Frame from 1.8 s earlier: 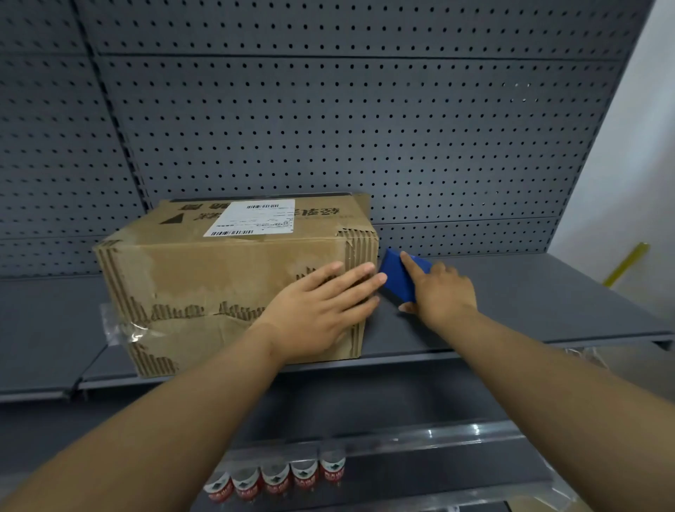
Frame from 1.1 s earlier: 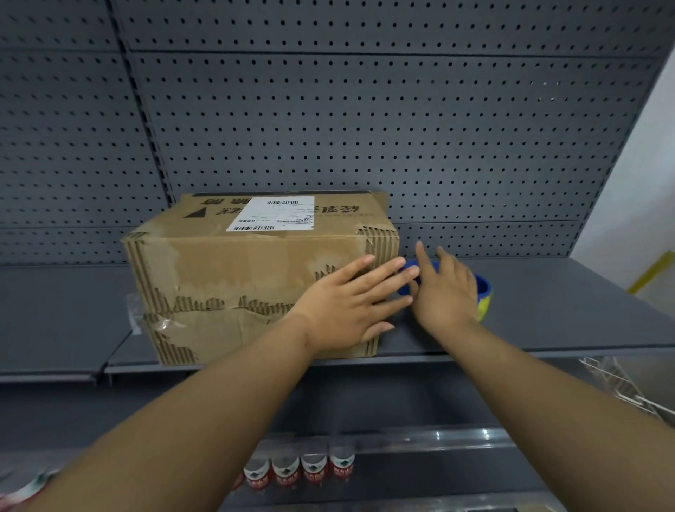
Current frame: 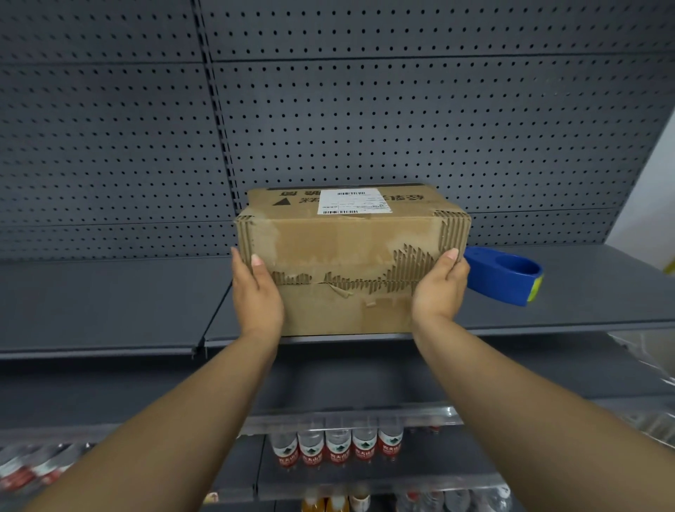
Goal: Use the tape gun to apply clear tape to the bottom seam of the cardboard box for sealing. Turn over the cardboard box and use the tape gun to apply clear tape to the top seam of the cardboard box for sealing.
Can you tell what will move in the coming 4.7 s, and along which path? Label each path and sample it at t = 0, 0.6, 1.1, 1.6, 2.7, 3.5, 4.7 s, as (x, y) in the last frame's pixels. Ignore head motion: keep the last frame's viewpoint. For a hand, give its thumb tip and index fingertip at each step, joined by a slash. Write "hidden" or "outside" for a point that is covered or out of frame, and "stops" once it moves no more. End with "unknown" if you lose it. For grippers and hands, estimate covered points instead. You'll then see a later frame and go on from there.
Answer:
blue tape gun: (502, 274) (502, 274) (502, 274) (502, 274) (517, 74) (327, 114) outside
left hand: (255, 254)/(232, 242) (264, 257)/(232, 251) (258, 255)/(224, 250) (231, 217)/(196, 211) (361, 138)/(353, 137) outside/(309, 19) (549, 187)/(545, 199)
right hand: (456, 250)/(445, 254) (452, 247)/(455, 254) (451, 246)/(457, 252) (515, 233)/(517, 241) (497, 104)/(490, 108) (349, 153)/(354, 145) (601, 311)/(569, 326)

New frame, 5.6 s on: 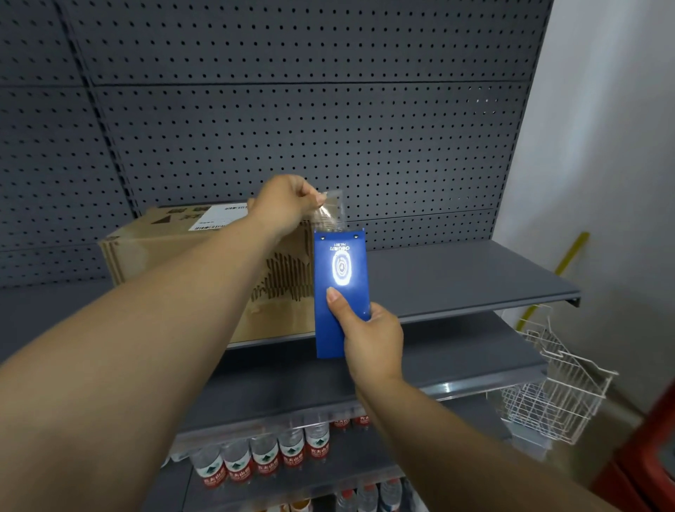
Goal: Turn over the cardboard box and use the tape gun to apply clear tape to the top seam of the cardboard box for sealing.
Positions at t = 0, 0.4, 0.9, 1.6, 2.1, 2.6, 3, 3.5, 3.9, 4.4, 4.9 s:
brown cardboard box: (227, 274) (227, 274) (227, 274) (226, 270) (218, 247) (223, 235) (225, 237) (227, 238) (223, 242) (225, 239) (226, 237)
blue tape gun: (342, 293) (338, 299) (340, 298) (334, 296) (331, 237) (327, 220) (329, 230) (333, 247) (332, 251) (335, 253) (338, 283)
left hand: (331, 196)/(319, 208) (324, 204)/(315, 215) (318, 212)/(303, 203) (326, 222)/(327, 205) (314, 173)/(311, 186) (321, 164)/(313, 178) (323, 166)/(313, 181) (324, 168)/(314, 174) (311, 186)/(324, 175) (301, 205)/(320, 187) (304, 198)/(320, 185)
right hand: (328, 291)/(331, 314) (326, 296)/(328, 316) (328, 295)/(330, 317) (323, 294)/(323, 313) (325, 234)/(324, 255) (324, 206)/(328, 233) (325, 218)/(328, 244) (325, 232)/(329, 260) (323, 236)/(329, 259) (327, 239)/(332, 262) (331, 265)/(338, 292)

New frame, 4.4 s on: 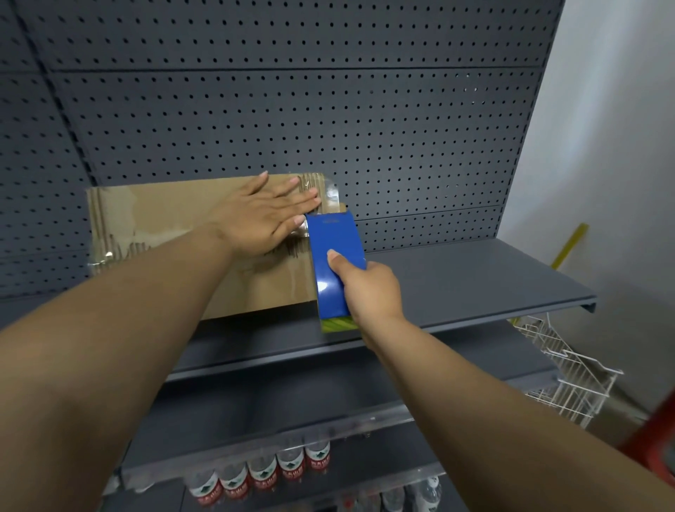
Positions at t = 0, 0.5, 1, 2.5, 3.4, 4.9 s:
blue tape gun: (339, 270) (343, 305) (347, 302) (360, 353) (345, 346) (346, 338)
left hand: (297, 212)/(318, 189) (300, 204)/(318, 187) (316, 224)/(332, 205) (325, 220)/(340, 206) (343, 261)/(334, 202) (339, 219)/(327, 139)
right hand: (328, 251)/(333, 276) (334, 282)/(341, 311) (334, 273)/(348, 294) (352, 332)/(357, 356) (336, 325)/(341, 349) (337, 317)/(351, 340)

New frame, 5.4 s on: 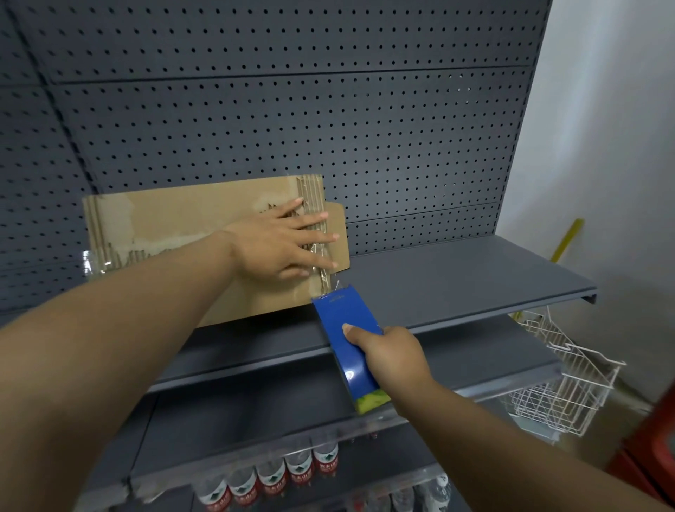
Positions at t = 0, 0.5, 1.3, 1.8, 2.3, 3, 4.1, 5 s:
brown cardboard box: (211, 255) (215, 250) (208, 215) (214, 226) (219, 232) (222, 231) (255, 250) (255, 250)
blue tape gun: (353, 347) (352, 343) (353, 288) (355, 303) (360, 311) (356, 327) (412, 280) (385, 263)
left hand: (316, 270)/(342, 261) (293, 311)/(332, 246) (294, 255)/(324, 219) (309, 263)/(324, 237) (316, 236)/(341, 225) (336, 238)/(337, 236) (342, 240)/(377, 202) (346, 204)/(359, 197)
right hand: (344, 323)/(355, 351) (343, 317)/(352, 346) (344, 255)/(353, 274) (347, 270)/(356, 289) (354, 278)/(360, 299) (348, 319)/(352, 337) (404, 250)/(413, 275) (381, 242)/(382, 264)

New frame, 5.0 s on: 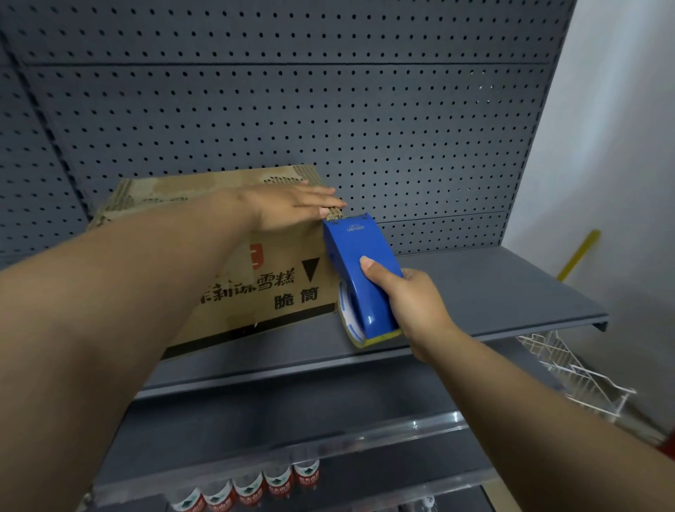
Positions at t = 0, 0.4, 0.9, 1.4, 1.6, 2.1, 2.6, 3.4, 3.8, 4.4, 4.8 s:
brown cardboard box: (227, 255) (231, 256) (226, 256) (227, 261) (225, 261) (223, 260) (225, 261) (223, 256) (226, 248) (231, 252) (231, 274)
blue tape gun: (365, 280) (368, 298) (358, 293) (364, 285) (366, 279) (369, 268) (374, 269) (385, 207) (374, 141) (336, 99) (282, 117)
left hand: (329, 210)/(346, 202) (325, 206)/(343, 200) (340, 204)/(337, 207) (338, 214)/(338, 221) (337, 210)/(337, 218) (337, 214)/(335, 220) (339, 215)/(339, 222) (331, 233)/(339, 225) (349, 221)/(362, 216) (290, 233)/(283, 179) (253, 308)/(263, 252)
right hand: (362, 257)/(362, 281) (364, 271)/(364, 295) (352, 261)/(353, 284) (351, 250)/(355, 266) (349, 245)/(370, 269) (341, 246)/(357, 232) (350, 253)/(360, 237) (364, 195)/(401, 160) (348, 120)/(395, 93) (310, 88)/(365, 43) (247, 114)/(317, 56)

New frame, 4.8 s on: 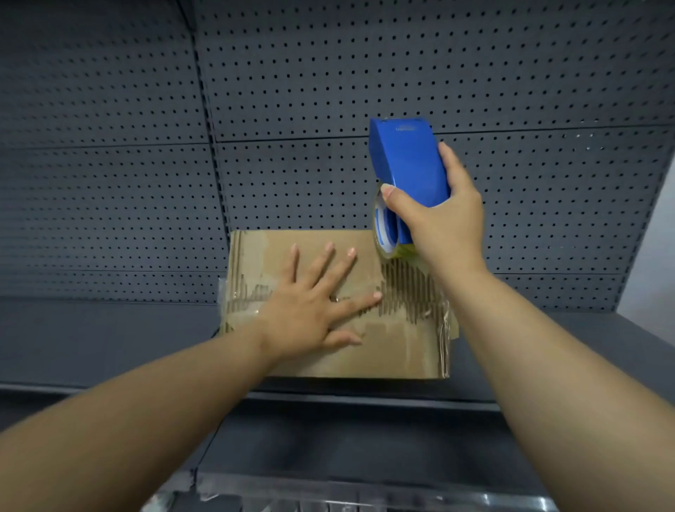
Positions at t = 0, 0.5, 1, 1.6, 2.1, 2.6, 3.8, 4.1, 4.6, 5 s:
brown cardboard box: (337, 304) (342, 320) (359, 320) stops
blue tape gun: (408, 185) (376, 221) (232, 227) (164, 286) (188, 294) (228, 325) (278, 426) (279, 442) (232, 446) (221, 407)
left hand: (359, 334)/(371, 288) (329, 320)/(341, 313) (216, 117)/(239, 170) (178, 202)/(194, 229) (196, 166)/(201, 220) (234, 250)/(220, 265) (285, 322)/(285, 348) (271, 276)/(280, 340) (254, 308)/(236, 343) (248, 281)/(236, 314)
right hand: (386, 183)/(440, 140) (346, 236)/(420, 189) (193, 279)/(271, 209) (111, 354)/(208, 266) (129, 377)/(239, 266) (155, 430)/(267, 309) outside/(305, 459) outside/(304, 471) outside/(233, 481) (193, 426)/(215, 432)

